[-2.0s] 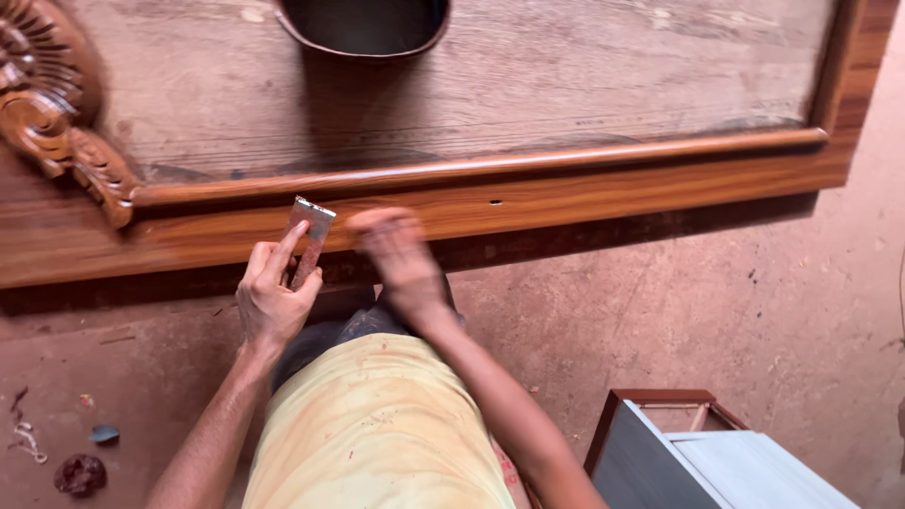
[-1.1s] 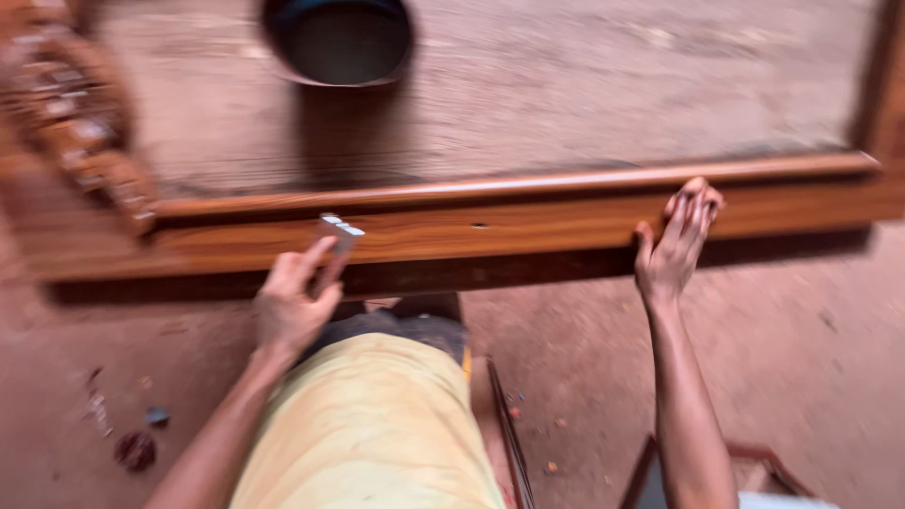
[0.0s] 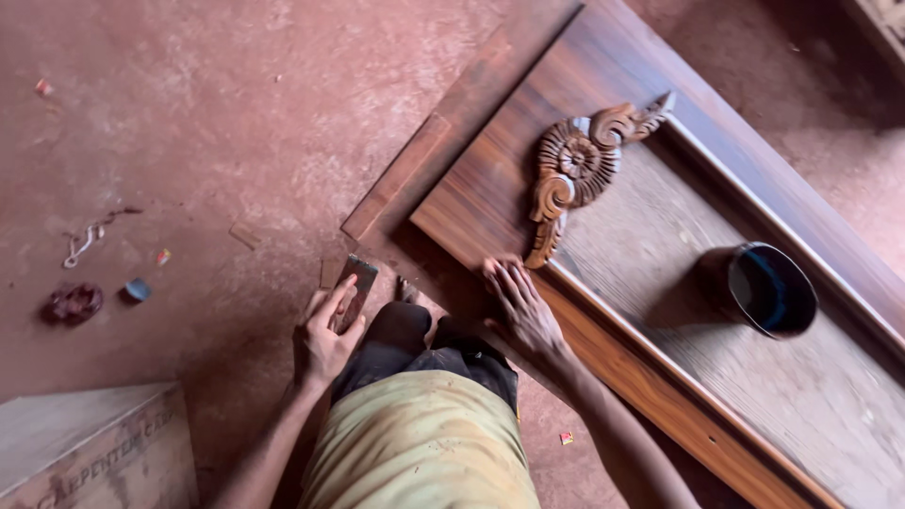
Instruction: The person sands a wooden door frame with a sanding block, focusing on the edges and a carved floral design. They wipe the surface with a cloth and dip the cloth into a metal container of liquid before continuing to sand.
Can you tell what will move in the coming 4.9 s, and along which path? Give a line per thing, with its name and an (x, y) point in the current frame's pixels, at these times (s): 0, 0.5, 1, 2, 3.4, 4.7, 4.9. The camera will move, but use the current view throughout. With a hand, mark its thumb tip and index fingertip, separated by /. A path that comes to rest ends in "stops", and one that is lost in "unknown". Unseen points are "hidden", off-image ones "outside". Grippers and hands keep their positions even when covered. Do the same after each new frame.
flat metal scraper blade: (351, 291) (375, 326) (444, 306) (325, 150) (374, 127) (382, 136) (388, 156)
small pink-orange cloth: (502, 267) (481, 262) (636, 376) (474, 167) (524, 230) (569, 295) (538, 287)
left hand: (359, 316)/(350, 275) (386, 347)/(377, 308) (444, 335)/(443, 294) (328, 180)/(326, 135) (366, 156)/(381, 115) (375, 166)/(391, 122) (379, 186)/(395, 142)
right hand: (479, 324)/(489, 270) (463, 315)/(473, 262) (594, 415)/(629, 375) (429, 205)/(473, 164) (466, 227)/(528, 231) (558, 301)/(560, 283) (536, 297)/(537, 281)

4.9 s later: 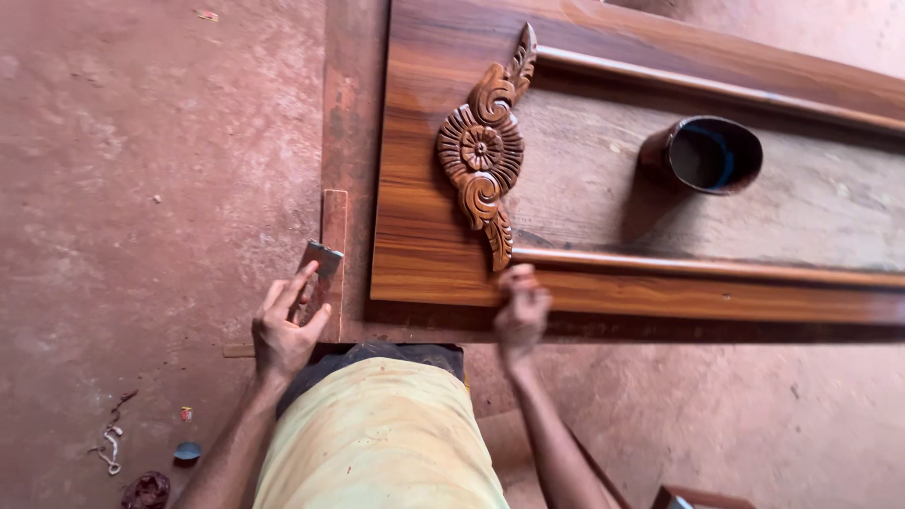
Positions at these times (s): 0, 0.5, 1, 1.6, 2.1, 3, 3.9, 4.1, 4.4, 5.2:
flat metal scraper blade: (314, 279) (376, 313) (443, 349) (268, 327) (314, 343) (317, 346) (319, 331) (317, 332) (410, 356) (454, 364)
small pink-orange cloth: (518, 280) (463, 287) (500, 296) (541, 346) (534, 347) (534, 332) (533, 328) (531, 326) (514, 336) (494, 330)
left hand: (326, 309)/(311, 264) (384, 341)/(374, 301) (432, 374)/(450, 337) (270, 357)/(266, 326) (308, 358)/(302, 313) (322, 362)/(301, 323) (321, 330)/(328, 336) (321, 348)/(316, 332) (383, 380)/(404, 341) (421, 381)/(453, 343)
right hand: (520, 290)/(513, 276) (472, 304)/(460, 286) (522, 310)/(513, 296) (550, 336)/(544, 332) (540, 334)/(534, 329) (541, 322)/(537, 318) (540, 319)/(536, 316) (544, 316)/(533, 308) (532, 321)/(508, 303) (506, 324)/(489, 324)

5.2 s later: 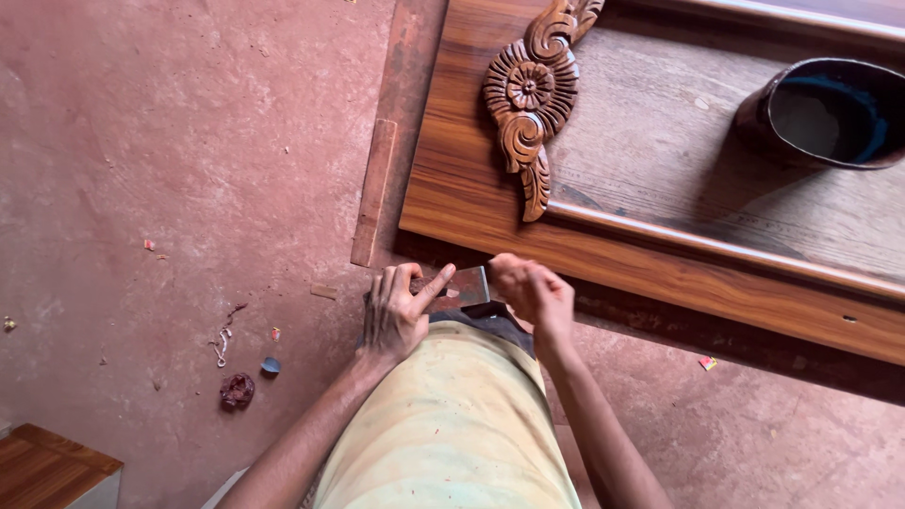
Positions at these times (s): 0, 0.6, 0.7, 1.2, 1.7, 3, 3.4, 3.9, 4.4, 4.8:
flat metal scraper blade: (452, 290) (417, 261) (416, 260) (423, 223) (553, 157) (537, 188) (508, 184) (521, 186) (466, 177) (440, 186)
small pink-orange cloth: (509, 273) (602, 260) (620, 256) (682, 209) (606, 218) (546, 251) (583, 237) (552, 237) (706, 211) (804, 181)
left hand: (419, 301)/(452, 264) (410, 276)/(406, 240) (411, 276)/(405, 240) (426, 241)/(414, 208) (582, 208)/(566, 191) (564, 225)/(560, 235) (531, 215)/(512, 200) (552, 234)/(528, 210) (496, 203)/(483, 196) (468, 210)/(457, 204)
right hand: (523, 268)/(506, 266) (636, 273)/(619, 263) (653, 263)/(634, 251) (704, 218)/(688, 202) (681, 234)/(633, 190) (632, 241)/(625, 222) (598, 236)/(593, 236) (598, 241)/(564, 229) (724, 201)/(731, 177) (845, 155)/(831, 145)

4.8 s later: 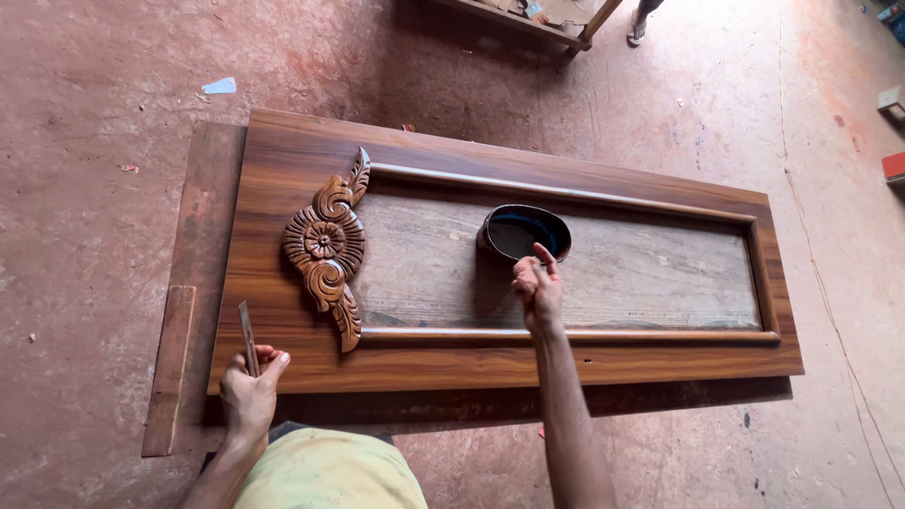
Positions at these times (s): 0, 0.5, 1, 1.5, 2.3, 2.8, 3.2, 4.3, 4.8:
flat metal scraper blade: (249, 339) (237, 346) (236, 349) (245, 342) (232, 348) (221, 356) (217, 366) (83, 333) (60, 305)
small pink-orange cloth: (526, 277) (536, 236) (527, 241) (542, 230) (571, 209) (549, 220) (576, 201) (330, 332) (338, 335)
left hand: (283, 356)/(271, 353) (273, 359)/(263, 357) (273, 360)/(261, 360) (279, 356)/(268, 357) (268, 360)/(259, 360) (258, 370)/(250, 368) (254, 376)/(245, 375) (112, 352)/(108, 351) (81, 330)/(83, 329)
right hand: (538, 257)/(531, 252) (528, 237)/(533, 230) (522, 237)/(522, 229) (535, 228)/(531, 214) (567, 198)/(571, 193) (539, 222)/(549, 206) (571, 194)/(578, 194) (332, 342)/(336, 321) (337, 354)/(345, 338)

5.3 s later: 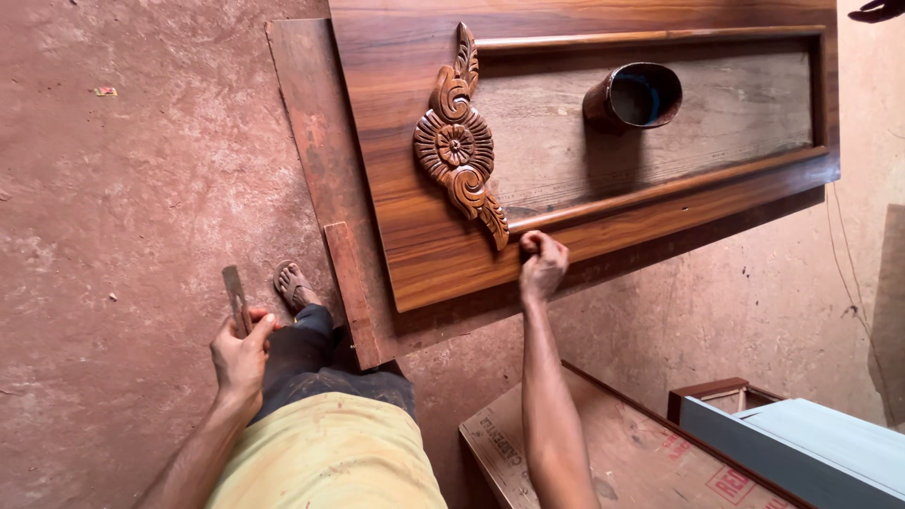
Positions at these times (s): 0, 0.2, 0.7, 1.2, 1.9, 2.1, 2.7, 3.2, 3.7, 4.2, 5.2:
flat metal scraper blade: (238, 301) (232, 311) (281, 336) (351, 299) (488, 294) (500, 277) (510, 264) (512, 265) (505, 264) (503, 266) (463, 304)
small pink-orange cloth: (532, 242) (519, 253) (538, 238) (532, 250) (551, 271) (581, 257) (570, 266) (575, 258) (577, 253) (573, 255) (519, 240)
left hand: (271, 316)/(266, 314) (269, 322)/(264, 320) (313, 349)/(308, 346) (362, 319)/(347, 315) (500, 317)/(483, 280) (511, 305)/(496, 268) (526, 289)/(503, 257) (523, 292)/(504, 258) (506, 292)/(502, 252) (508, 292)/(499, 254) (477, 318)/(457, 296)
right hand: (533, 249)/(526, 238) (527, 254)/(517, 246) (538, 244)/(531, 233) (525, 253)/(518, 251) (564, 280)/(553, 275) (589, 267)/(583, 258) (581, 276)/(577, 265) (591, 269)/(582, 258) (590, 264)/(584, 253) (588, 264)/(581, 253) (531, 254)/(522, 242)

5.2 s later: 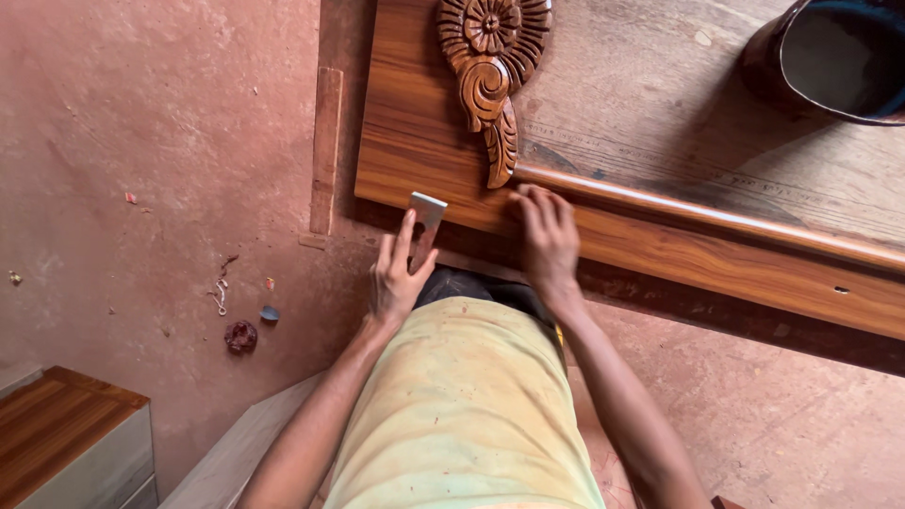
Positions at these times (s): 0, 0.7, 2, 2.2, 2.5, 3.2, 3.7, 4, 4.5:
flat metal scraper blade: (421, 229) (465, 231) (449, 248) (443, 248) (450, 240) (427, 234) (357, 207) (275, 154) (238, 127)
small pink-orange cloth: (525, 195) (521, 233) (527, 195) (729, 257) (756, 281) (779, 262) (473, 208) (464, 151) (458, 139)
left hand: (436, 254)/(411, 214) (461, 261)/(457, 214) (453, 277)/(454, 232) (442, 277)/(443, 231) (450, 270)/(453, 221) (432, 264)/(426, 216) (364, 235)/(351, 187) (282, 186)/(272, 135) (242, 162)/(234, 107)
right hand: (533, 221)/(524, 199) (529, 263)/(517, 240) (549, 219)/(539, 198) (718, 250)/(715, 243) (729, 271)/(733, 256) (773, 271)/(772, 256) (476, 230)/(464, 195) (463, 182)/(463, 145) (446, 158)/(459, 126)

